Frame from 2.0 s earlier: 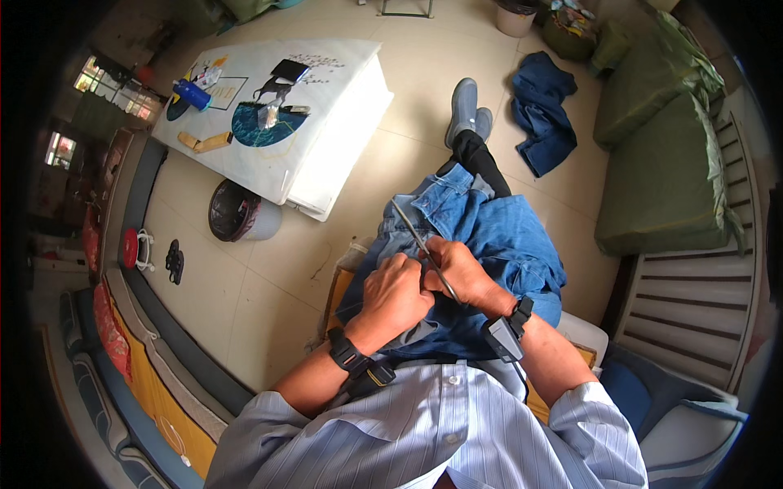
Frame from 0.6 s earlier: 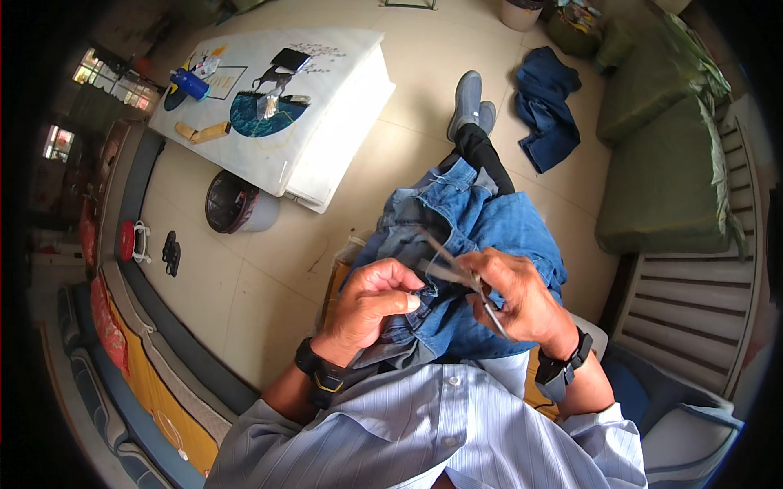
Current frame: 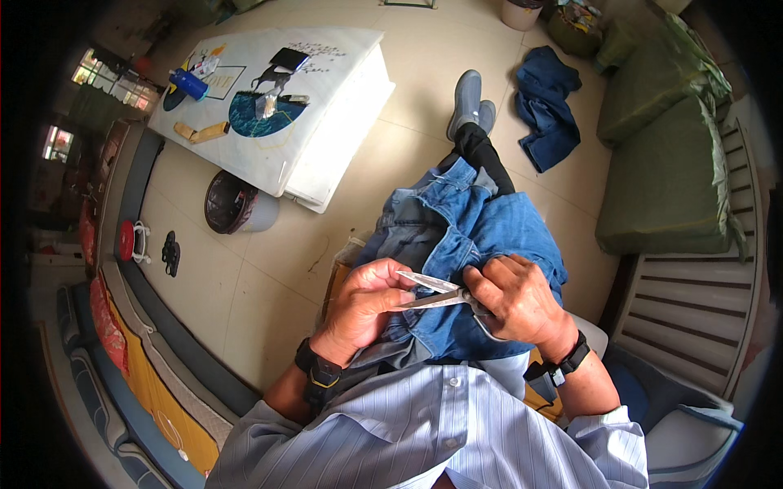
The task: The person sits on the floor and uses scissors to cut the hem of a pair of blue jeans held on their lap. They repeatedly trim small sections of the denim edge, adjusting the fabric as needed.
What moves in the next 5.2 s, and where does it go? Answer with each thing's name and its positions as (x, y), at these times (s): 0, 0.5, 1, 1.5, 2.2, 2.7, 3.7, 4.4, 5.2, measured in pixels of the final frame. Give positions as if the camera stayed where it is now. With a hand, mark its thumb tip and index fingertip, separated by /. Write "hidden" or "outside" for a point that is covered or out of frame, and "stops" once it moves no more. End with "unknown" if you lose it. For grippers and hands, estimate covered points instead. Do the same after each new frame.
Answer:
metal scissors: (462, 295) (480, 293) (494, 306) (487, 303) (470, 295) (470, 293) (471, 293) (444, 252) (415, 243)
left hand: (407, 295)/(408, 280) (404, 293)/(405, 277) (402, 288)/(401, 272) (409, 295)/(409, 278) (415, 302)/(416, 280) (416, 304)/(414, 279) (412, 296)/(409, 279) (394, 292)/(388, 275) (397, 298)/(389, 289)
right hand: (479, 298)/(473, 278) (499, 298)/(493, 280) (513, 314)/(508, 298) (503, 308)/(501, 295) (489, 296)/(487, 281) (487, 293)/(486, 277) (490, 294)/(488, 283) (461, 272)/(452, 249) (416, 280)/(406, 255)

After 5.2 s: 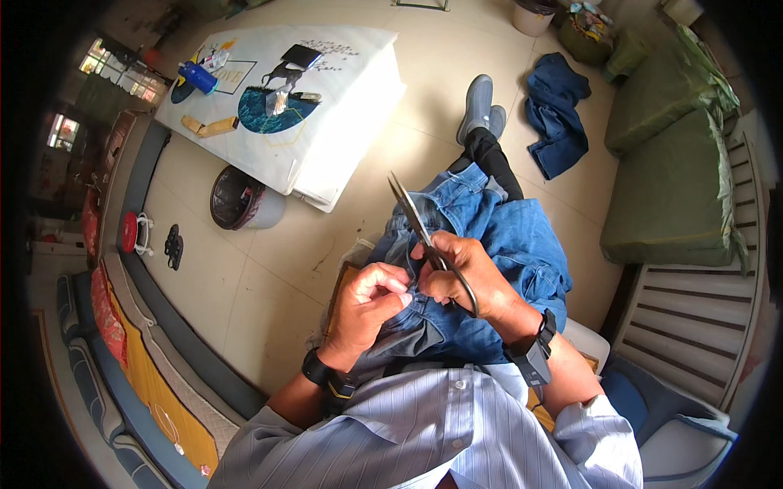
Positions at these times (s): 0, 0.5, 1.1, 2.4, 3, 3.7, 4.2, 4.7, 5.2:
metal scissors: (428, 247) (432, 247) (449, 296) (452, 310) (452, 302) (449, 305) (470, 291) (469, 307) (459, 306)
left hand: (408, 301)/(401, 292) (408, 304)/(403, 293) (408, 296)/(403, 280) (416, 300)/(405, 282) (409, 290)/(401, 276) (404, 285)/(397, 273) (403, 283)/(395, 271) (395, 278)/(387, 266) (406, 287)/(400, 275)
right hand: (429, 284)/(419, 259) (430, 284)/(421, 260) (457, 321)/(455, 296) (461, 322)/(465, 306) (458, 321)/(459, 301) (457, 318)/(459, 298) (462, 310)/(470, 291) (476, 318)/(477, 302) (467, 317)/(468, 305)

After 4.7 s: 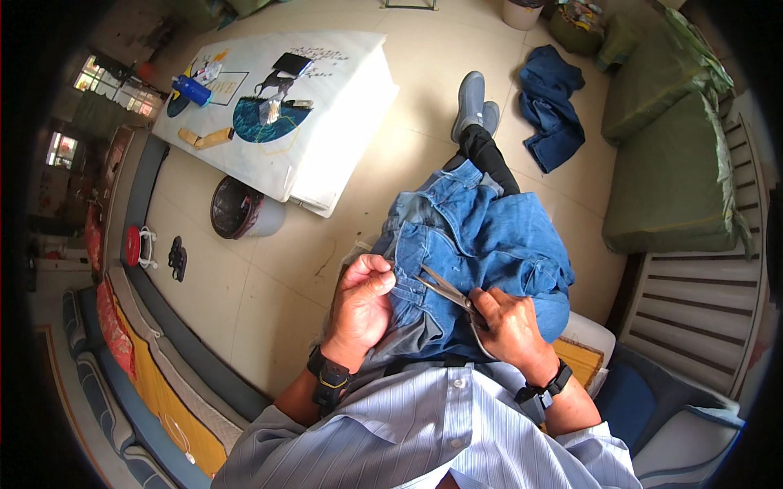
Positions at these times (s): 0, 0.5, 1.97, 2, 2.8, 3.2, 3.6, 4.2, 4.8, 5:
metal scissors: (467, 304) (456, 304) (412, 258) (412, 256) (429, 239) (435, 261) (454, 272) (514, 207) (497, 207) (500, 243)
light blue jeans: (464, 257) (464, 256) (464, 263) (463, 262) (464, 260) (469, 257) (474, 257) (490, 257) (479, 247) (482, 241)
left hand: (390, 279)/(382, 267) (401, 287)/(395, 275) (388, 292)/(383, 267) (388, 292)/(383, 267) (388, 291)/(387, 261) (403, 273)/(399, 262) (409, 282)/(401, 275) (436, 291)/(432, 250) (459, 294)/(452, 284) (459, 291)/(452, 281)
right hand: (475, 316)/(475, 300) (465, 315)/(466, 303) (406, 290)/(410, 264) (407, 289)/(409, 263) (416, 270)/(420, 252) (426, 297)/(432, 272) (440, 309)/(448, 285) (488, 250)/(495, 212) (489, 238)/(501, 217) (480, 271)/(496, 250)

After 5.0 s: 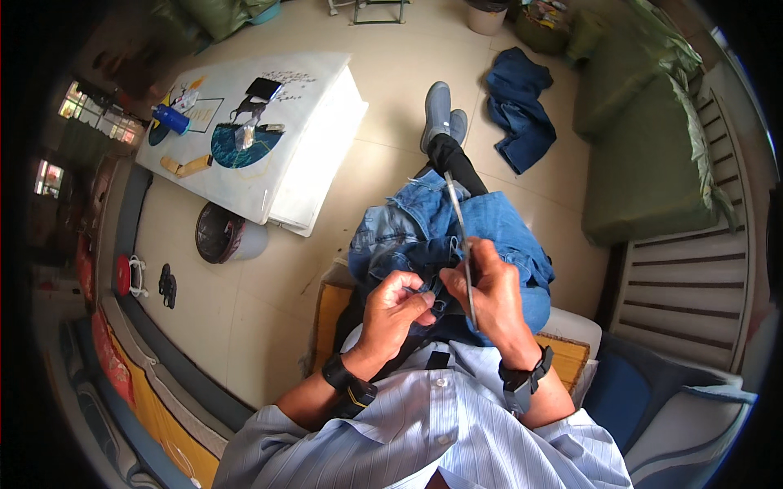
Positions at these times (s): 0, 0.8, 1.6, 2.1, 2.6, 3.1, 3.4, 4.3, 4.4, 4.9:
metal scissors: (465, 247) (438, 250) (443, 252) (444, 257) (444, 263) (445, 276) (433, 284) (436, 279) (431, 280) (460, 259)
left hand: (430, 297)/(423, 288) (418, 301)/(408, 294) (394, 289)/(404, 277) (397, 296)/(403, 278) (398, 303)/(404, 286) (411, 293)/(415, 268) (408, 291)/(413, 279) (425, 285)/(430, 280) (427, 282)/(432, 277) (438, 312)/(435, 286)
right hand: (447, 276)/(462, 254) (424, 283)/(435, 252) (424, 291)/(431, 258) (429, 300)/(428, 266) (429, 306)/(425, 271) (423, 312)/(440, 277) (418, 318)/(431, 279) (439, 297)/(433, 267) (440, 296)/(431, 268) (443, 296)/(443, 265)

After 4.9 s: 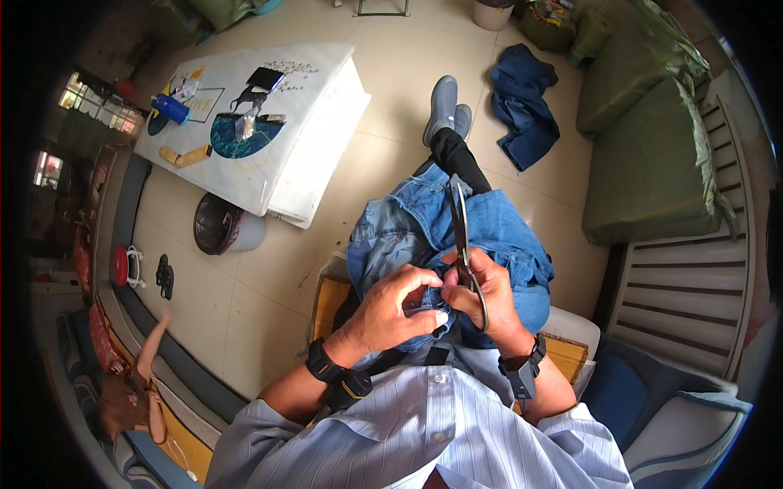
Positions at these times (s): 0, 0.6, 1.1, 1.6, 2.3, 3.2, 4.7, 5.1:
metal scissors: (462, 256) (453, 277) (440, 289) (468, 263) (473, 298) (465, 303) stops
left hand: (440, 310)/(436, 283) (425, 298)/(428, 290) (436, 289)/(439, 285) (440, 316)/(441, 288) (432, 300)/(435, 283) (430, 301)/(433, 282) (429, 310)/(432, 290) (428, 304)/(430, 288)
right hand: (444, 293)/(444, 262) (444, 305)/(438, 275) (448, 303)/(437, 278) (452, 298)/(451, 262) (490, 315)/(480, 286) (479, 319)/(473, 296) stops

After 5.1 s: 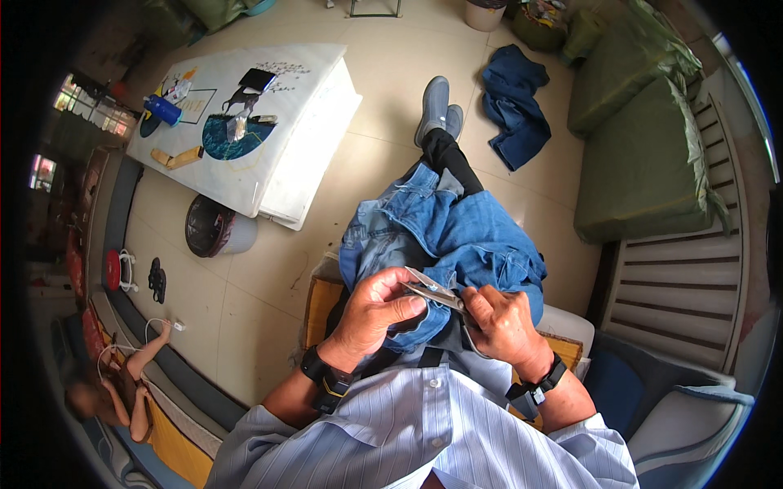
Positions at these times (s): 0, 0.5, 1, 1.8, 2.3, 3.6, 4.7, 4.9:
metal scissors: (459, 303) (455, 302) (455, 303) (455, 300) (456, 302) (443, 270) (444, 261) (438, 262)
left hand: (422, 303)/(423, 287) (422, 303)/(423, 287) (420, 303)/(421, 290) (425, 303)/(426, 288) (417, 302)/(418, 284) (405, 311)/(406, 283) (407, 309)/(401, 283) (402, 305)/(398, 283)
right hand: (472, 315)/(466, 295) (468, 315)/(465, 292) (469, 317)/(466, 297) (471, 313)/(468, 294) (471, 313)/(468, 296) (427, 306)/(431, 278) (424, 297)/(425, 264) (418, 297)/(419, 264)

